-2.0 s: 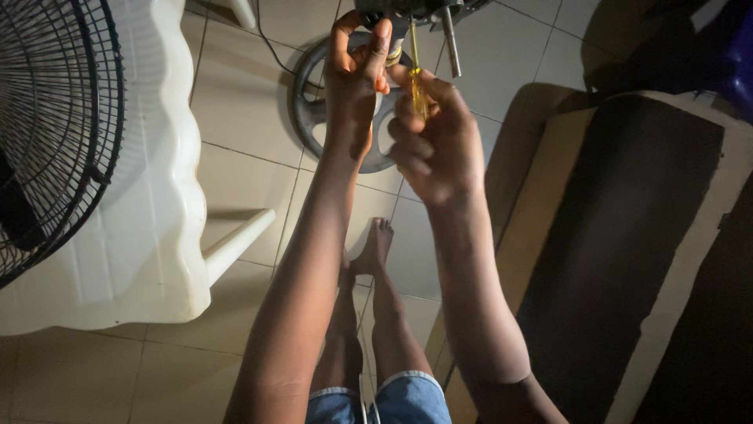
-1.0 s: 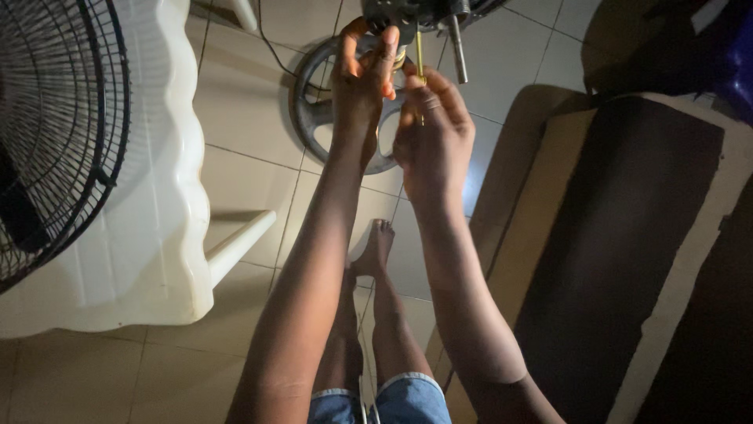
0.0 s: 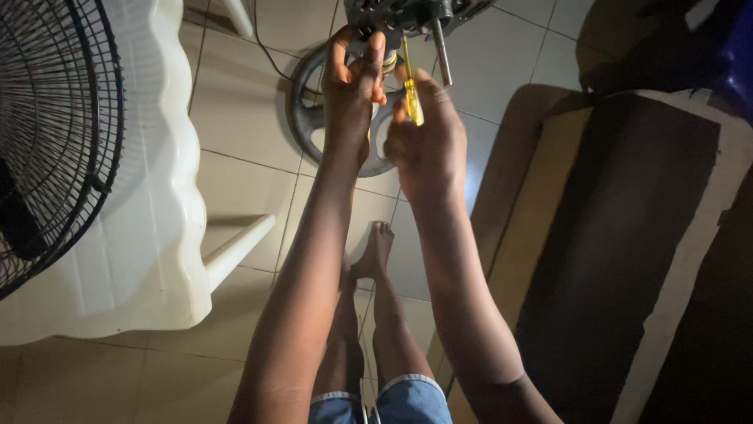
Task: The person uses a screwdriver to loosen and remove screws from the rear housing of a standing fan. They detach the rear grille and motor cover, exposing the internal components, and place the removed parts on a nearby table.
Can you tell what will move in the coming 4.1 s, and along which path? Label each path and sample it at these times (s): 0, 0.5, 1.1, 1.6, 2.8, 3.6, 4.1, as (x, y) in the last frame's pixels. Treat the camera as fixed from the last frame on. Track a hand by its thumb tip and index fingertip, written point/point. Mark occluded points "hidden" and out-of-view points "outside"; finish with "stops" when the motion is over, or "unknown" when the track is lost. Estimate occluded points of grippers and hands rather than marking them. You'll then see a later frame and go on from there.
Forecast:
right hand: (432, 86)/(410, 79) (441, 87)/(418, 81) (426, 86)/(396, 96) (417, 83)/(403, 82) (446, 82)/(399, 90) (413, 90)/(408, 87) (415, 100)/(401, 97)

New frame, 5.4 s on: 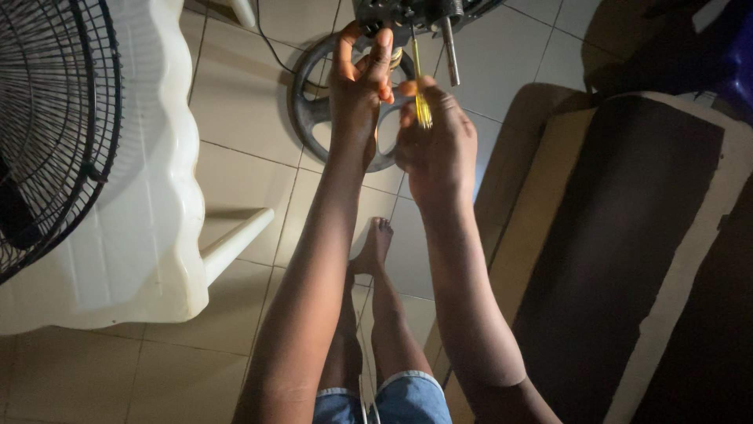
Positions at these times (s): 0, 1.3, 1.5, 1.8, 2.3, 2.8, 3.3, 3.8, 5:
yellow-handled screwdriver: (418, 80) (423, 73) (424, 70) (424, 69) (416, 77) (442, 77) (447, 77) (444, 73) (449, 52)
round black vented motor cover: (416, 13) (421, 13) (417, 15) (420, 14) (418, 9) (398, 11) hidden hidden hidden
left hand: (388, 32)/(380, 24) (390, 35)/(382, 30) (381, 39)/(380, 46) (405, 23)/(421, 35) (384, 16)/(403, 33) (362, 49)/(395, 61) (393, 37)/(401, 38) (391, 33)/(396, 27) (389, 29)/(404, 24)
right hand: (435, 90)/(411, 93) (436, 83)/(429, 84) (435, 85)/(429, 86) (431, 83)/(429, 84) (425, 100)/(427, 97) (475, 87)/(452, 79) (462, 84)/(442, 71) (469, 78)/(444, 69) (445, 68)/(451, 55)

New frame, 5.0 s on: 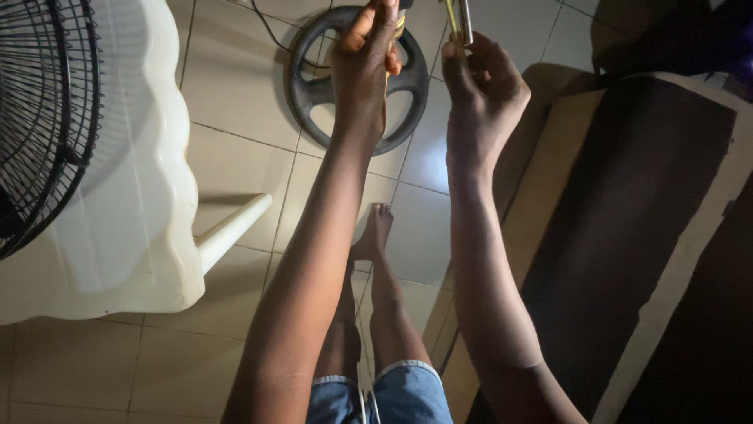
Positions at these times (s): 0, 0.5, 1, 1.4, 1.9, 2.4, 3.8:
yellow-handled screwdriver: (453, 28) (450, 24) (446, 25) (455, 29) (442, 43) (449, 46) (448, 53)
left hand: (389, 5)/(405, 0) outside outside outside/(412, 10) outside/(422, 20) outside/(422, 20) (402, 4)/(420, 4)
right hand: (449, 46)/(456, 32) (452, 36)/(447, 43) (451, 42)/(447, 43) (445, 45)/(456, 45) (462, 50)/(448, 49) (473, 47)/(448, 51) (468, 54)/(436, 59)

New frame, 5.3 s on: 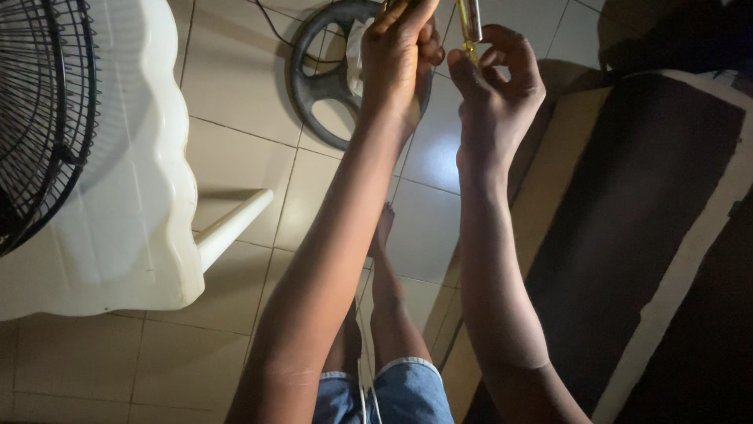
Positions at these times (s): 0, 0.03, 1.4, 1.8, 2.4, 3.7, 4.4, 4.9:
yellow-handled screwdriver: (467, 35) (468, 36) (520, 25) (579, 10) outside hidden outside outside
round black vented motor cover: hidden hidden outside outside outside outside outside (384, 14)
standing fan body with black motor housing and red knobs: (353, 33) (353, 33) (353, 33) (353, 33) (353, 33) outside outside outside
left hand: outside/(424, 27) outside/(423, 25) outside/(423, 14) (362, 26)/(405, 34) outside/(350, 3) outside/(382, 22) outside/(366, 27) (364, 7)/(380, 27)
right hand: (455, 61)/(474, 39) (456, 57)/(475, 38) (520, 51)/(515, 43) (547, 43)/(546, 26) (524, 3)/outside outside outside outside

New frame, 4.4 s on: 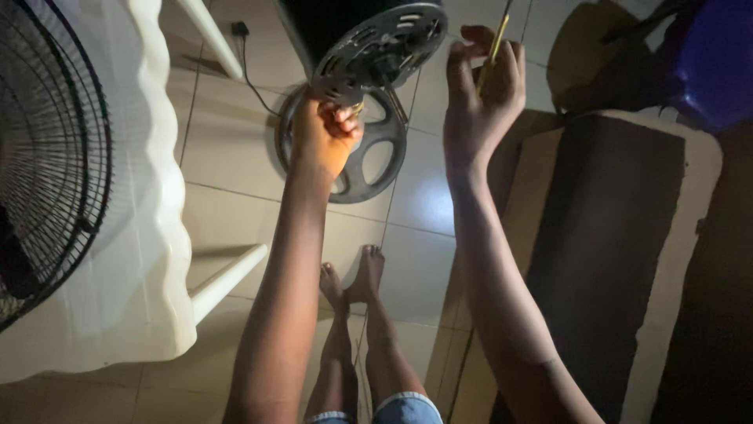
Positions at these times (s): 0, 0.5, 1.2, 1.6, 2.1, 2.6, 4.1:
yellow-handled screwdriver: (494, 49) (343, 45) (421, 20) (403, 66) (417, 162) (430, 228) (313, 315)
round black vented motor cover: (379, 53) (342, 96) (354, 81) (347, 94) (361, 169) (361, 229) (246, 339)
standing fan body with black motor housing and red knobs: (347, 21) outside (330, 3) (340, 8) stops
left hand: (325, 86)/(325, 109) (324, 94)/(339, 107) (317, 98)/(340, 111) (313, 84)/(326, 104) (315, 124)/(345, 128) (317, 188)/(348, 181) (218, 337)/(232, 330)
right hand: (449, 43)/(461, 25) (367, 64)/(345, 21) (415, 62)/(410, 12) (400, 116)/(408, 98) (414, 180)/(412, 167) (411, 237)/(406, 230) (302, 337)/(306, 330)

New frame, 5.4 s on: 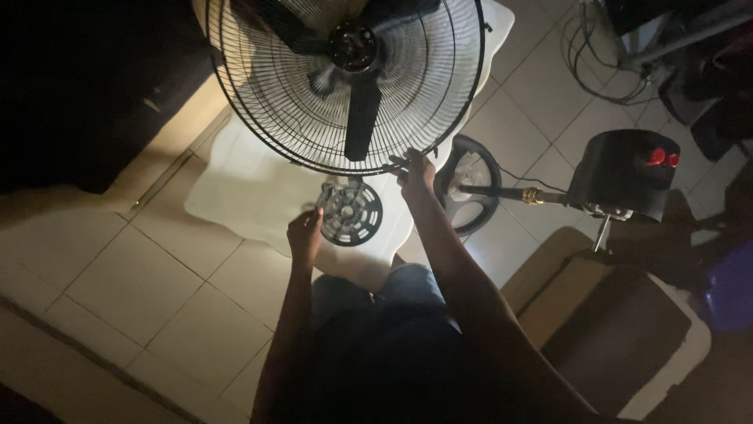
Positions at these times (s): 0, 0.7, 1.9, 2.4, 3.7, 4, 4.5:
yellow-handled screwdriver: hidden (453, 172) (487, 298) (562, 304) (541, 202) hidden hidden
round black vented motor cover: (349, 212) (339, 209) (323, 184) (284, 162) stops
standing fan body with black motor housing and red knobs: (624, 177) (624, 177) (624, 177) (624, 177) (612, 168) (598, 163) (600, 153)
black wire fan grille with blades: (351, 49) (334, 32) stops
left hand: (321, 208)/(319, 211) (325, 198)/(332, 194) (328, 186)/(334, 180) (450, 252)/(453, 249) (551, 206)/(552, 207) (557, 203)/(557, 206) (593, 197)/(591, 195)
right hand: (410, 149)/(406, 152) (442, 165)/(436, 167) (490, 300)/(480, 294) (568, 310)/(552, 299) (529, 207)/(535, 194) (505, 188)/(507, 178) (502, 184)/(511, 178)

